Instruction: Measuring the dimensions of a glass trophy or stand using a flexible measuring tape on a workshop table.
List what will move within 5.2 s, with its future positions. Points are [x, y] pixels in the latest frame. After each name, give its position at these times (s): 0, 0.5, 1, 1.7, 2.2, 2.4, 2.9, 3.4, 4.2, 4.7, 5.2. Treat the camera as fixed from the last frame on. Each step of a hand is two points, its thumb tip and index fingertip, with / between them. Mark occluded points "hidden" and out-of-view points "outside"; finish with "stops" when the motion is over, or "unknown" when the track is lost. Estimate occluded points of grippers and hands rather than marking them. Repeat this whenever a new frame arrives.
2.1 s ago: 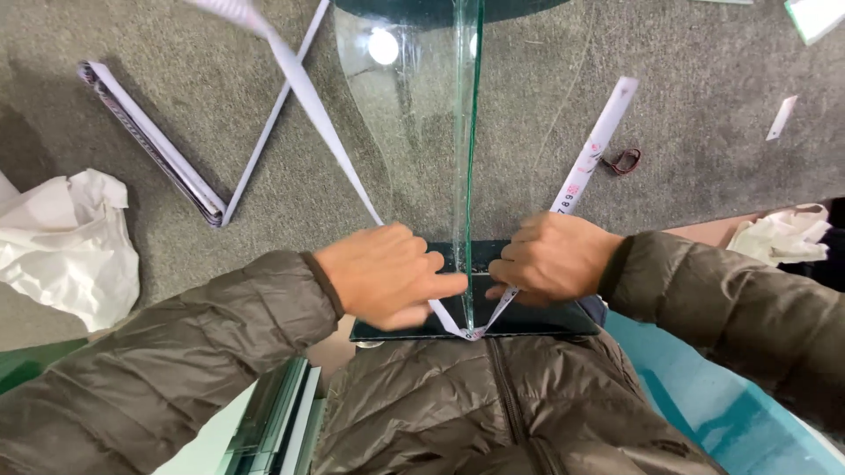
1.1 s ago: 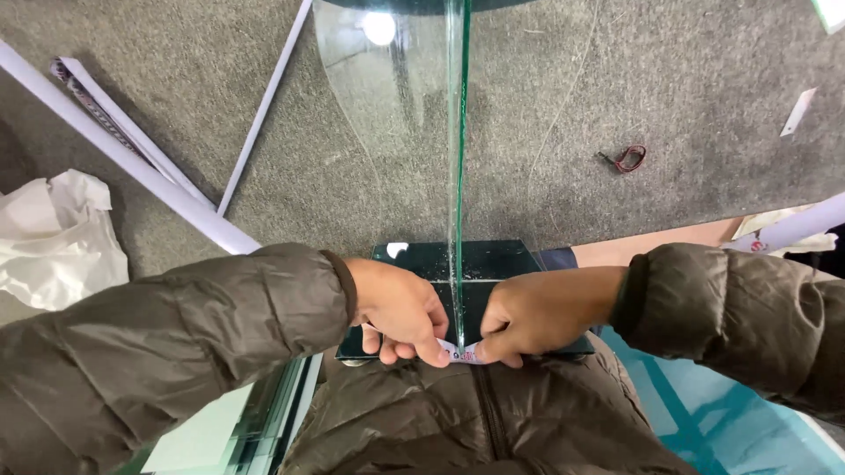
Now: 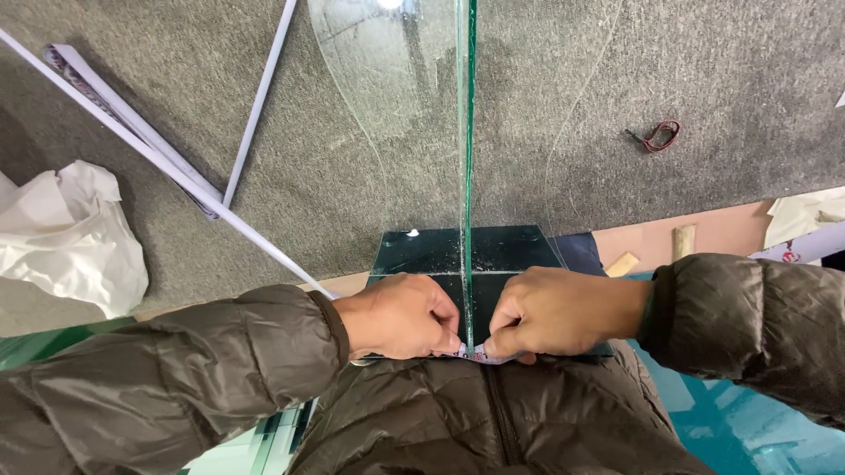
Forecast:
white flexible measuring tape: [224, 214] [214, 225] [220, 210] [238, 208] [208, 224] [193, 232] [184, 260] [242, 220] [261, 196] [176, 274] [180, 241]
left hand: [451, 345]/[449, 354] [453, 336]/[441, 355] [461, 350]/[445, 355] [461, 353]/[448, 361] [450, 353]/[441, 369] [437, 330]/[438, 357] [450, 338]/[430, 372] [452, 335]/[438, 355] [454, 342]/[436, 352] [453, 340]/[428, 366] [445, 331]/[418, 347]
right hand: [482, 348]/[534, 361] [489, 346]/[536, 356] [480, 357]/[539, 356] [484, 333]/[527, 333] [483, 333]/[515, 334] [484, 350]/[516, 349] [477, 333]/[525, 315] [484, 325]/[518, 340] [475, 340]/[522, 337] [485, 344]/[525, 332] [502, 349]/[548, 341]

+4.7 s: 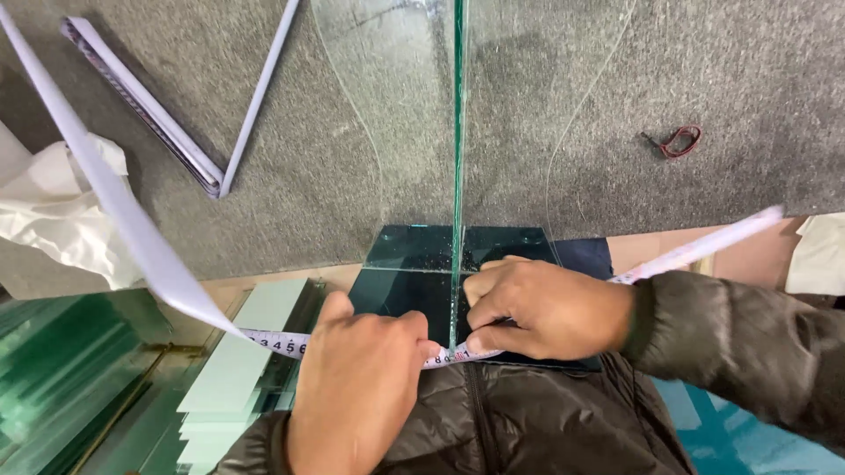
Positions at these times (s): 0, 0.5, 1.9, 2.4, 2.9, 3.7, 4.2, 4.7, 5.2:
white flexible measuring tape: [152, 257] [159, 224] [219, 223] [215, 241] [211, 250] [184, 260] outside [175, 295] [158, 263]
left hand: [437, 343]/[409, 368] [429, 334]/[398, 348] [418, 358]/[440, 355] [436, 373]/[432, 386] [446, 370]/[432, 392] [293, 326]/[318, 322] unknown
right hand: [466, 353]/[511, 342] [484, 358]/[534, 354] [483, 358]/[529, 362] [506, 375]/[485, 365] [514, 386]/[486, 382] [630, 325]/[633, 328] [657, 345]/[654, 336] [441, 414]/[446, 391] [465, 348]/[472, 340]

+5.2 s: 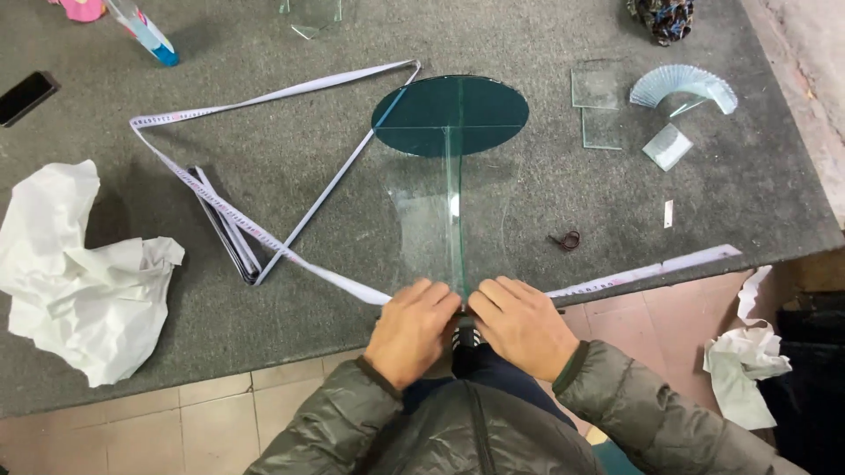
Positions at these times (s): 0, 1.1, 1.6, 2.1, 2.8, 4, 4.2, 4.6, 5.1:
white flexible measuring tape: [280, 247] [296, 251] [293, 162] [291, 71] [296, 224] [331, 231] [336, 236] stops
left hand: [456, 317]/[452, 317] [477, 331]/[478, 337] unknown
right hand: [471, 319]/[475, 312] [533, 304]/[549, 290] unknown

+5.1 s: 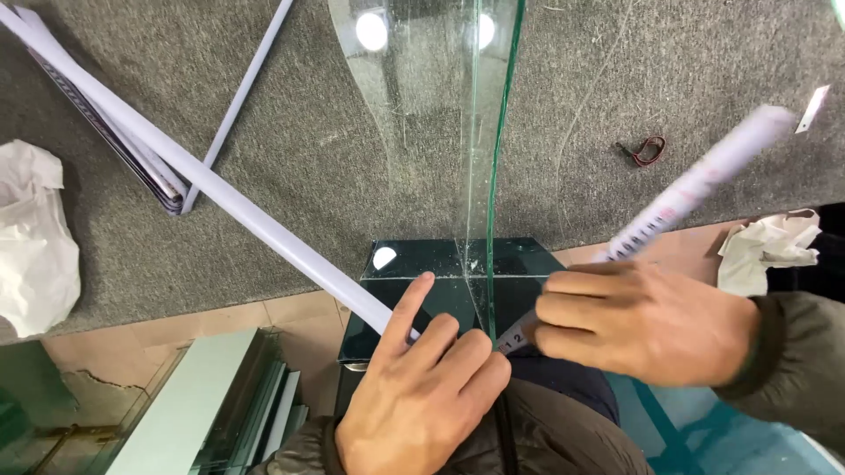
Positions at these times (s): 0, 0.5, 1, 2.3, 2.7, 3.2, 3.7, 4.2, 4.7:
white flexible measuring tape: [264, 228] [277, 217] [248, 248] [209, 191] [195, 200] [214, 188] [200, 185] [198, 163] [194, 160]
left hand: [482, 342]/[468, 384] [480, 352]/[442, 366] [480, 333]/[432, 337] [487, 370]/[452, 349] [493, 353]/[460, 334] [493, 346]/[463, 333] [471, 309]/[447, 349] [456, 318]/[440, 340] [471, 321]/[423, 316]
right hand: [550, 336]/[575, 349] [548, 355]/[563, 349] [522, 359]/[579, 356] [504, 373]/[579, 327] [523, 365]/[585, 342] [538, 340]/[581, 328] [530, 331]/[555, 339] [523, 331]/[561, 335] [513, 335]/[552, 301]

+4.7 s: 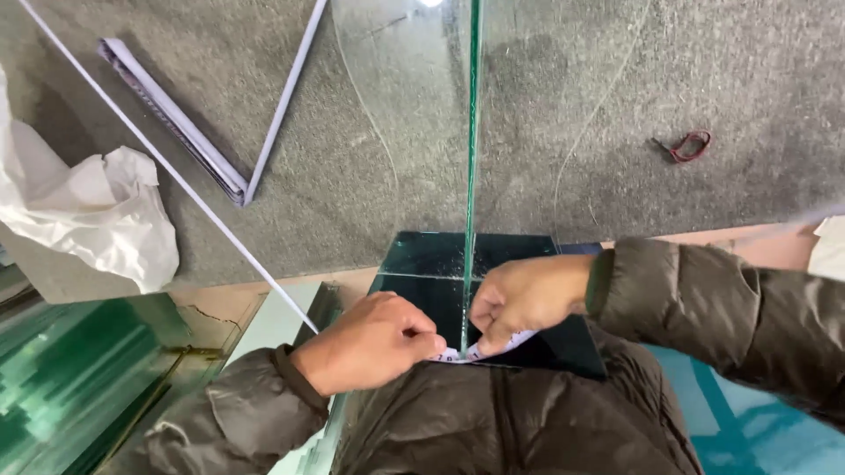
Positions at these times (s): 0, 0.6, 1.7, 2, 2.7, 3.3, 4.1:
white flexible measuring tape: [218, 222] [250, 214] [216, 280] [222, 273] [271, 225] [239, 243] [254, 277]
left hand: [444, 343]/[397, 342] [448, 329]/[442, 348] [420, 368]/[436, 377] [407, 359]/[418, 384] [425, 331]/[419, 347] [402, 340]/[426, 349] [424, 361]/[425, 386]
right hand: [483, 355]/[517, 332] [488, 345]/[503, 346] [502, 370]/[517, 371] [502, 363]/[510, 347] [481, 355]/[527, 363] [496, 378]/[513, 354] [502, 377]/[476, 381]

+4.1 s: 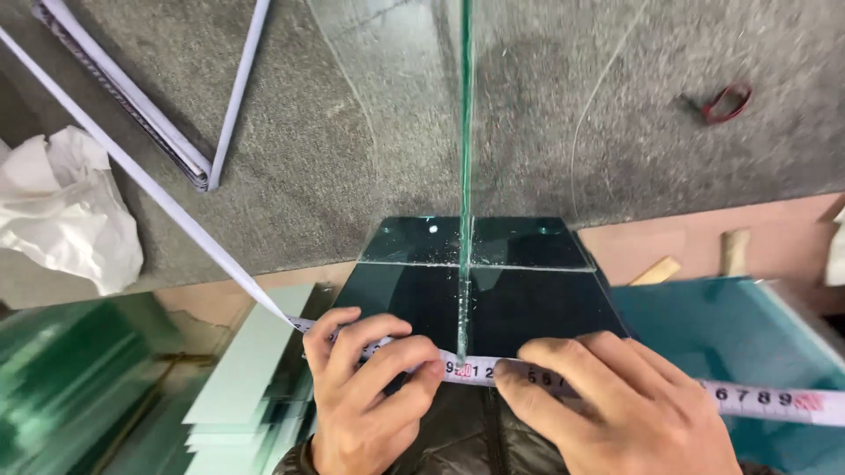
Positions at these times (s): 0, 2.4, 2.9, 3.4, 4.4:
white flexible measuring tape: [198, 235] hidden [137, 160] [162, 173] [119, 237]

